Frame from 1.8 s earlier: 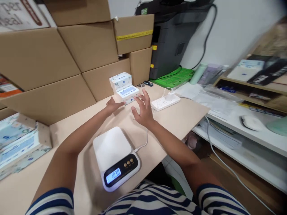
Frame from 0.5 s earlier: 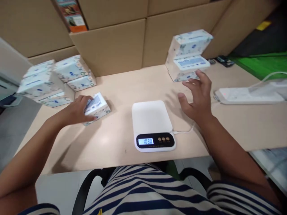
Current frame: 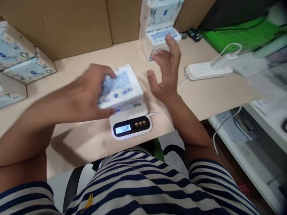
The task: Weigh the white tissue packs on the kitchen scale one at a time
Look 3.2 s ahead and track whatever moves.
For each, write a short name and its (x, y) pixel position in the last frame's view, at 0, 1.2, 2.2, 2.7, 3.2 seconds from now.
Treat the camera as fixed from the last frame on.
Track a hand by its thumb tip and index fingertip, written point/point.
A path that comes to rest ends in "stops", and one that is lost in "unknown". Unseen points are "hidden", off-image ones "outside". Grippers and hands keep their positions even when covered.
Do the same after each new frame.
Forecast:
white floral tissue pack: (121, 90) (129, 93) (129, 93) (128, 92) (132, 90)
left hand: (108, 121)/(110, 75) (87, 92)/(103, 83) (90, 92)/(107, 87) (92, 99)/(104, 87) (98, 101)/(100, 88)
right hand: (147, 74)/(144, 57) (155, 83)/(149, 59) (161, 87)/(148, 61) (153, 106)/(140, 68) (140, 100)/(136, 71)

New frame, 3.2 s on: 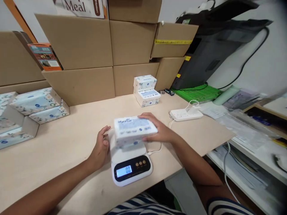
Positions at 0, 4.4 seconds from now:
white floral tissue pack: (134, 130) (155, 87)
left hand: (105, 140)/(107, 127) (127, 164)/(121, 116)
right hand: (141, 139)/(136, 116) (184, 106)/(187, 98)

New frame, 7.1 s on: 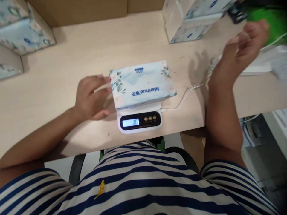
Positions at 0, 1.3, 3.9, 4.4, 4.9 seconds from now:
white floral tissue pack: (143, 85) (201, 34) (203, 44) stops
white floral tissue pack: hidden hidden outside (26, 102) (132, 84)
left hand: (111, 118)/(111, 88) (187, 55)/(180, 16) (13, 89)/outside (27, 113)/(5, 95) (130, 106)/(117, 60)
right hand: (235, 41)/(239, 27) (235, 28)/(238, 18) unknown

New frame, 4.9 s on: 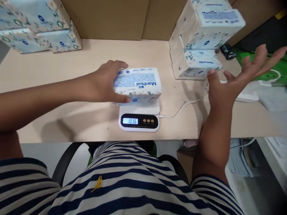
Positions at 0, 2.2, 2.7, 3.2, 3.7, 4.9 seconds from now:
white floral tissue pack: (137, 85) (146, 85) (141, 84) (144, 84) (147, 85) (221, 28)
left hand: (132, 102)/(128, 67) (132, 108)/(131, 74) (85, 67)/(92, 44) (118, 79)/(106, 54) (117, 81)/(112, 56) (101, 62)/(98, 55)

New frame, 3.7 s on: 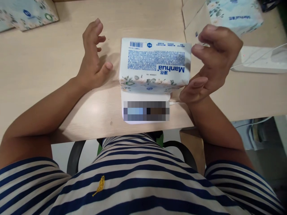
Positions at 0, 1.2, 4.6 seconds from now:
white floral tissue pack: (155, 64) outside outside
left hand: (113, 63)/(100, 25) (87, 38)/(82, 26) outside
right hand: (198, 84)/(182, 50) outside (267, 28)/outside

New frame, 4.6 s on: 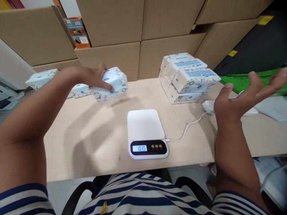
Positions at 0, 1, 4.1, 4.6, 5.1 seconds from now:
white floral tissue pack: (109, 84) (149, 113) (149, 113) (139, 114) (264, 38)
left hand: (114, 91)/(103, 70) (142, 103)/(140, 87) unknown
right hand: (219, 92)/(245, 75) (221, 84)/(232, 75) (187, 114)/(173, 94) (143, 123)/(130, 100) (232, 79)/outside

